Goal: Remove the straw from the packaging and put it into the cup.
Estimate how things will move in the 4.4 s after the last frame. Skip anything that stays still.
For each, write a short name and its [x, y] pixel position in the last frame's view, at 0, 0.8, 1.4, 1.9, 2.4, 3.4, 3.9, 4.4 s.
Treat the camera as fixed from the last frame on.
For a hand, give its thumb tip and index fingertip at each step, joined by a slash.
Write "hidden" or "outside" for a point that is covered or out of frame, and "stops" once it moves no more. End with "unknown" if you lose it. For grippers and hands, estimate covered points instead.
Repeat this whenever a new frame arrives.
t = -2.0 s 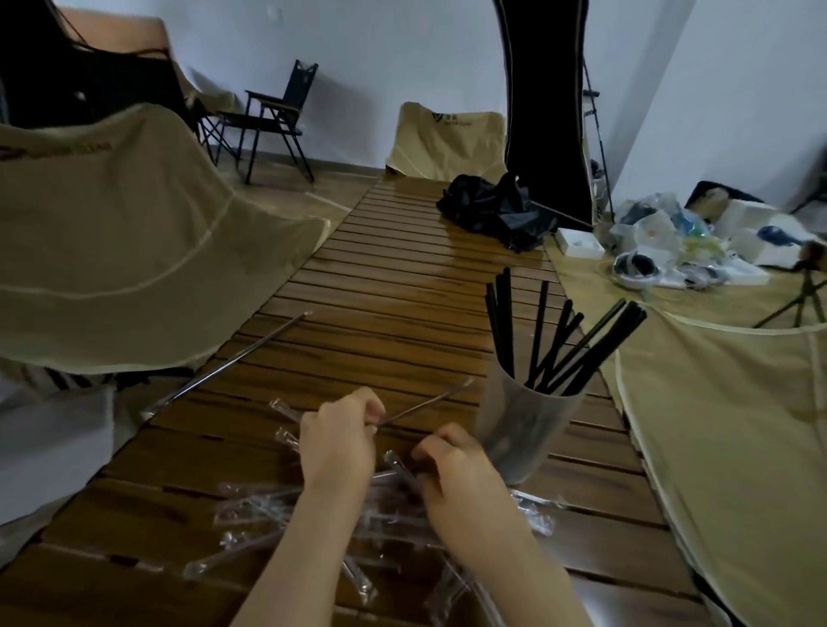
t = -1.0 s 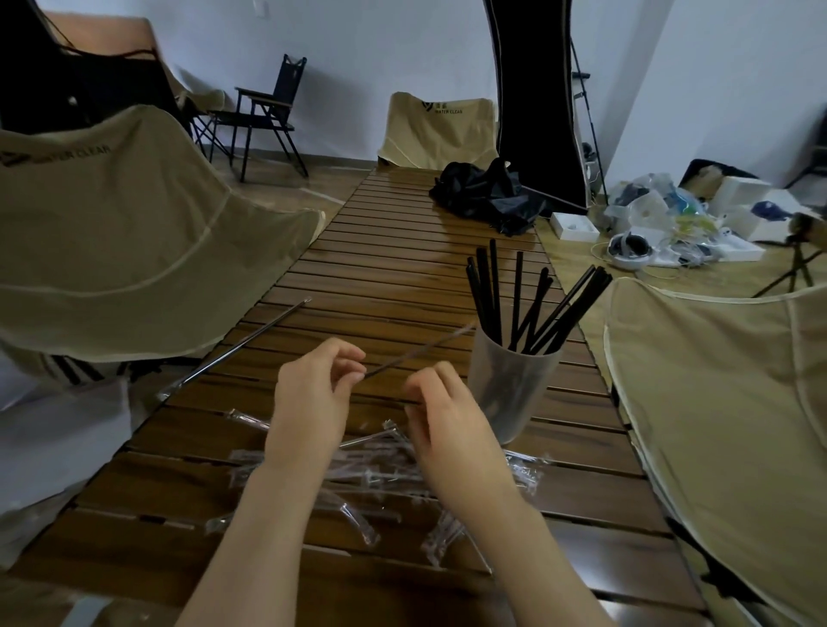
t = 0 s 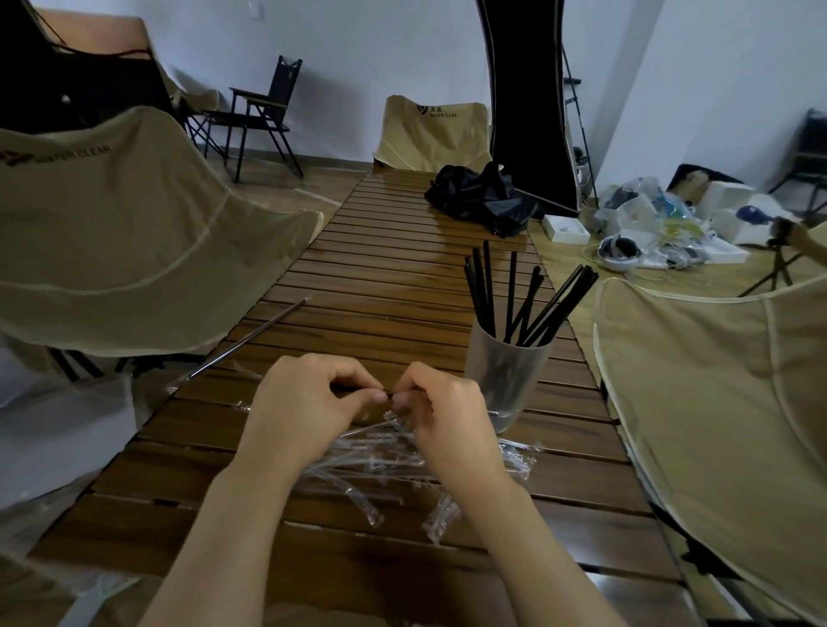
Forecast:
black straw: [385, 393] [399, 382] [386, 393] [389, 404] [383, 413] [389, 419] [393, 409] [397, 410]
clear plastic straw wrapper: [377, 393] [385, 381] [370, 387] [375, 395] [370, 406] [369, 416] [373, 405] [375, 405]
left hand: [386, 392]/[389, 387] [434, 376]/[433, 381] [421, 387]/[416, 387] [426, 408]/[424, 403] [414, 409]/[416, 406] [418, 409]/[417, 413] [430, 400]/[427, 402] [429, 410]/[434, 397]
right hand: [405, 394]/[394, 398] [458, 394]/[444, 399] [440, 403]/[433, 414] [445, 412]/[436, 410] [417, 428]/[411, 441] [430, 429]/[422, 423] [452, 420]/[441, 425] [449, 408]/[447, 414]

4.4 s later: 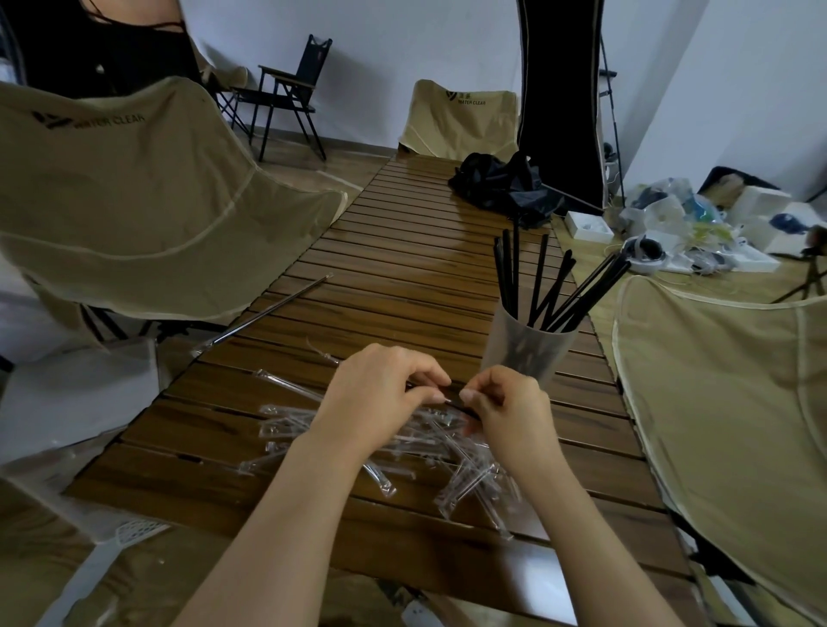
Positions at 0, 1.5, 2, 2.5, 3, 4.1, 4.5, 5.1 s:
black straw: [416, 387] [407, 404] [410, 397] [399, 390] [401, 343] [611, 283] [557, 315] hidden
clear plastic straw wrapper: [394, 380] [365, 403] [358, 399] [341, 389] [311, 344] [304, 453] stops
left hand: [448, 389]/[454, 376] [406, 385]/[402, 422] [421, 389]/[423, 409] [394, 370]/[389, 403] [381, 340]/[395, 355] [438, 382]/[445, 374] [451, 395]/[457, 366] [309, 355]/[312, 341]
right hand: [467, 389]/[465, 394] [449, 409]/[440, 402] [445, 402]/[449, 404] [454, 400]/[459, 402] [402, 425]/[424, 361] [619, 277]/[589, 275] [541, 320]/[542, 325] [392, 393]/[392, 372]

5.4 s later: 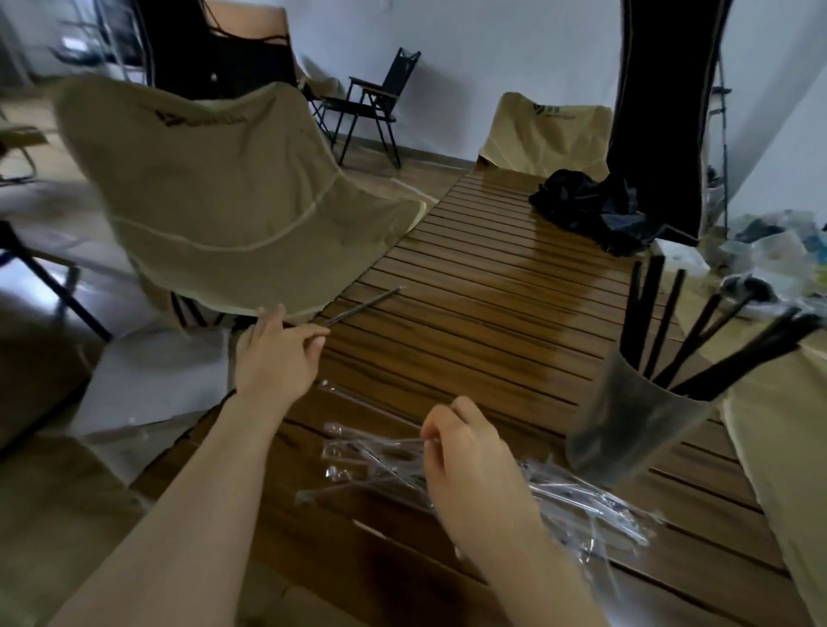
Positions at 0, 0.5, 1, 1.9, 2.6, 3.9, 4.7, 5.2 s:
black straw: [329, 323] [374, 370] [372, 368] [499, 437] [501, 439] [573, 473] [527, 469] [515, 454]
clear plastic straw wrapper: [329, 323] [374, 370] [372, 368] [499, 437] [501, 439] [573, 473] [527, 469] [515, 454]
left hand: [321, 336]/[327, 331] [318, 370]/[331, 351] [321, 394]/[339, 375] [439, 408]/[435, 424] [498, 422]/[494, 428] [511, 434]/[510, 440] [500, 451]/[517, 440] [485, 425]/[491, 445]
right hand: [420, 434]/[417, 431] [429, 431]/[420, 432] [469, 432]/[462, 408] [458, 422]/[453, 420] [506, 434]/[495, 435] [514, 488]/[509, 458] [548, 456]/[537, 456] [511, 451]/[500, 454]

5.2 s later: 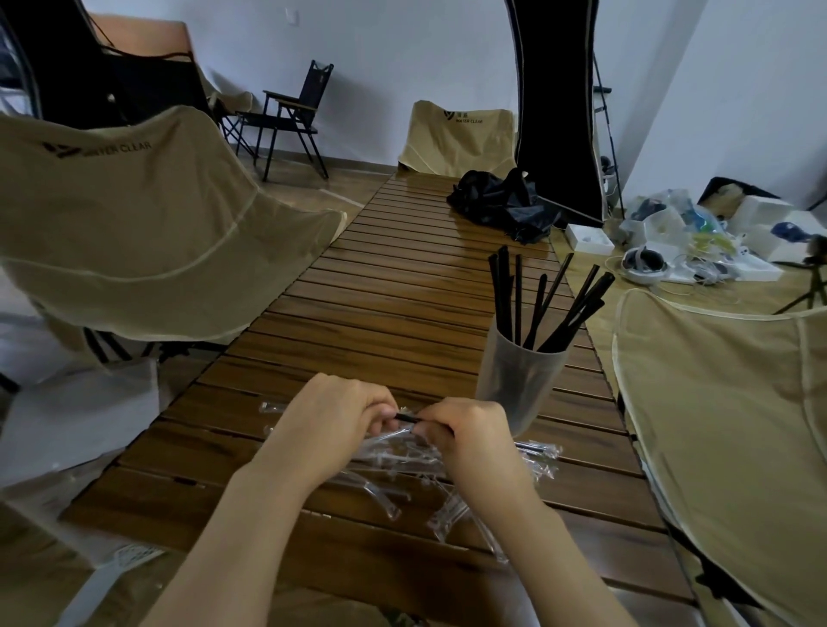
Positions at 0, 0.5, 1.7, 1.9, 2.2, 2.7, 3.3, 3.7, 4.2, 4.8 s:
black straw: [420, 420] [420, 425] [407, 415] [406, 420] [411, 426] [413, 422] [414, 422] [404, 417] [412, 395] [346, 377]
clear plastic straw wrapper: [420, 420] [420, 425] [407, 415] [406, 420] [411, 426] [413, 422] [422, 423] [440, 421] [448, 411] [451, 426]
left hand: [394, 401]/[402, 417] [409, 416]/[414, 422] [398, 401]/[403, 404] [397, 401]/[398, 402] [396, 415]/[385, 416] [403, 417]/[411, 406] [392, 410]/[398, 415] [336, 406]/[342, 415] [358, 420]/[359, 382] [301, 345]/[311, 342]
right hand: [420, 420]/[411, 424] [419, 422]/[414, 424] [406, 417]/[403, 417] [411, 420]/[408, 422] [409, 425]/[405, 422] [414, 415]/[404, 428] [425, 421]/[412, 420] [437, 420]/[428, 410] [431, 404]/[427, 417] [414, 412]/[411, 422]

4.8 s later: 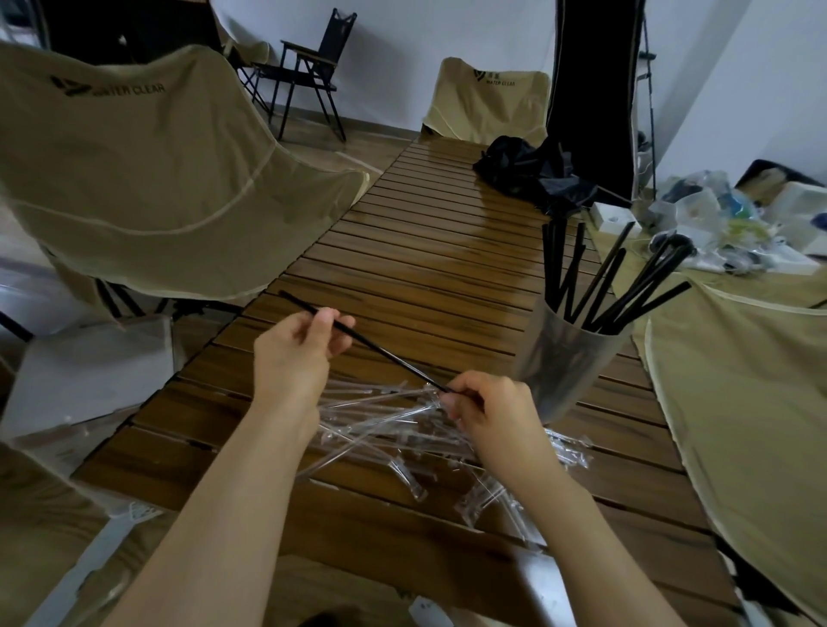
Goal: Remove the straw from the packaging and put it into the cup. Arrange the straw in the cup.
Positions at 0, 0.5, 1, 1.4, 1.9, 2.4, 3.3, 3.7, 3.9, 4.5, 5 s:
black straw: [375, 348] [338, 326] [386, 324] [586, 258] [604, 251] hidden hidden hidden hidden hidden hidden
clear plastic straw wrapper: [485, 407] [498, 384] hidden hidden hidden hidden hidden hidden hidden hidden hidden
translucent plastic cup: [563, 362] [563, 362] [563, 362] [563, 362] [563, 362] [585, 339] [504, 523] stops
bunch of black straws: [594, 288] [594, 288] [594, 288] [594, 288] [594, 288] [623, 250] [505, 406] [508, 400] [506, 399] [467, 393] [470, 391]
black straw: hidden hidden hidden hidden hidden hidden hidden hidden hidden [550, 399] [581, 382]
left hand: [327, 310]/[338, 308] [282, 305]/[296, 303] [362, 307]/[363, 291] [410, 363]/[404, 361] [440, 360]/[447, 366] [482, 450]/[488, 389] [570, 496]/[492, 309] [531, 420]/[516, 338] [536, 422]/[526, 329] [527, 392]/[526, 380] [520, 388]/[526, 378]
right hand: [445, 389]/[441, 400] [419, 399]/[438, 360] [438, 371]/[434, 371] [516, 313]/[505, 320] [580, 311]/[578, 330] [584, 320]/[604, 333] [559, 409]/[557, 405] [590, 374]/[661, 327] [568, 365]/[593, 310] [561, 361]/[533, 365] [608, 328]/[589, 310]

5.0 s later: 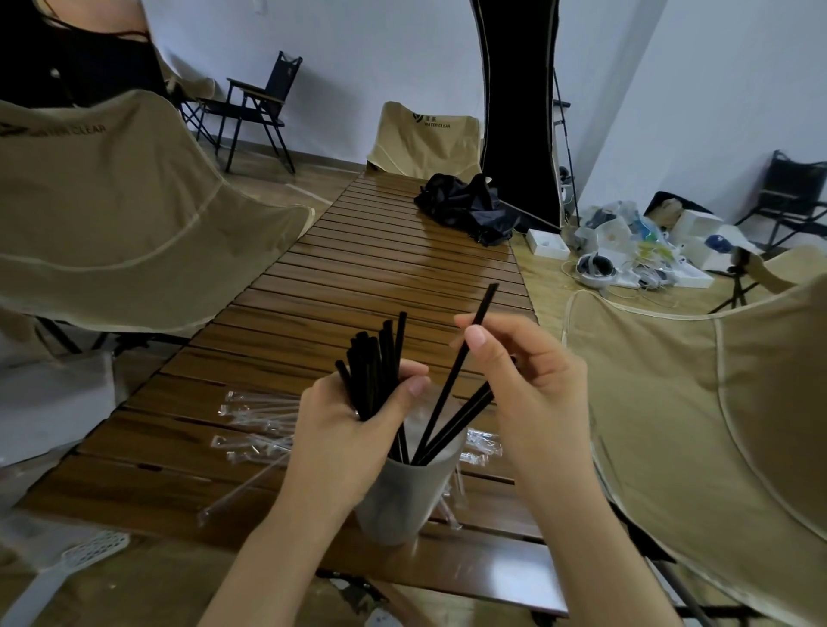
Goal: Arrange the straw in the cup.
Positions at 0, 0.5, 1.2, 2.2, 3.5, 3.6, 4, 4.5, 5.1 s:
black straw: [455, 372] [505, 326] [488, 320] [415, 388] hidden hidden hidden hidden hidden
black straw: hidden hidden hidden hidden [455, 355] [460, 344] [510, 338] [518, 346] [599, 262]
left hand: [421, 383]/[425, 375] [419, 373]/[428, 374] [407, 367]/[422, 372] [441, 391]/[436, 354] [430, 400]/[429, 374] [429, 398]/[428, 373] [420, 379]/[428, 358] [396, 361]/[431, 357] [346, 356]/[418, 343]
right hand: [471, 332]/[457, 320] [545, 284]/[527, 252] [451, 307]/[442, 358] [418, 360]/[402, 341] [464, 301]/[457, 298] [484, 292]/[464, 272] [549, 308]/[579, 227] [579, 319]/[635, 254] [497, 311]/[482, 329]

